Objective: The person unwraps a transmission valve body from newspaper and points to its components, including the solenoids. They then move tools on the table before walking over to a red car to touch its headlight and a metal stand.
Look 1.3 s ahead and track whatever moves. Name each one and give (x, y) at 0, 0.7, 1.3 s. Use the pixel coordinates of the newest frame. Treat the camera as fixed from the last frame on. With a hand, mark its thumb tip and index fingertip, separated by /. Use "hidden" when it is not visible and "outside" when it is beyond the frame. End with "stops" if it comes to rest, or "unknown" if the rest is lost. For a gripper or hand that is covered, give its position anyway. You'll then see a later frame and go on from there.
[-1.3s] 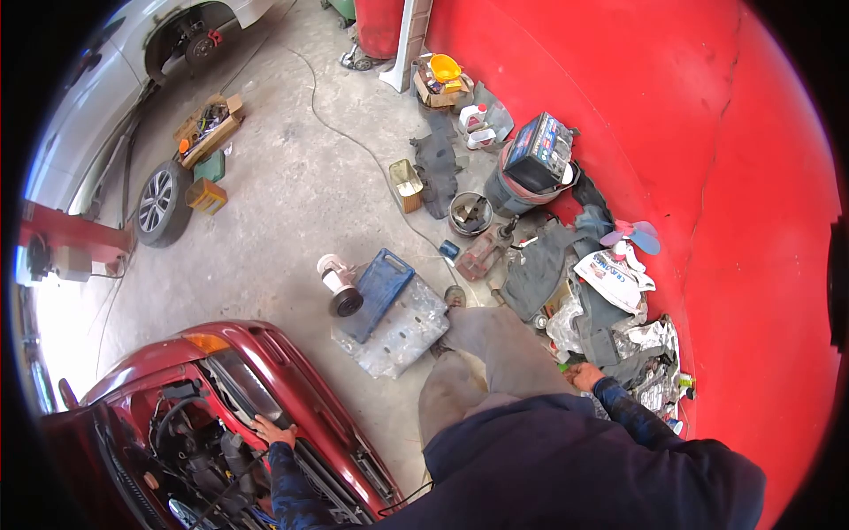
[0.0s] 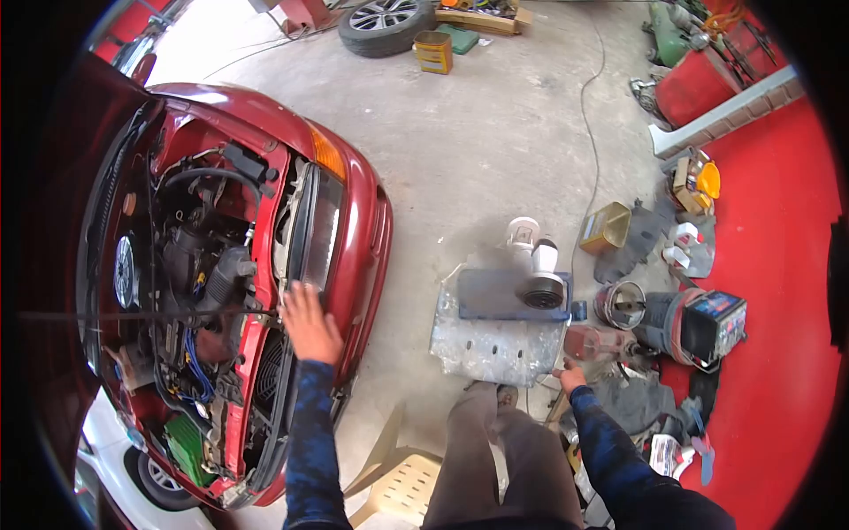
grey metal stand with blue tray and white device: (500, 331) (490, 327) (475, 304)
left hand: (331, 318)/(310, 283) (447, 323)/(434, 328) (431, 318)/(423, 328)
right hand: (549, 371)/(562, 358) (547, 323)/(556, 324) (525, 283)/(530, 285)

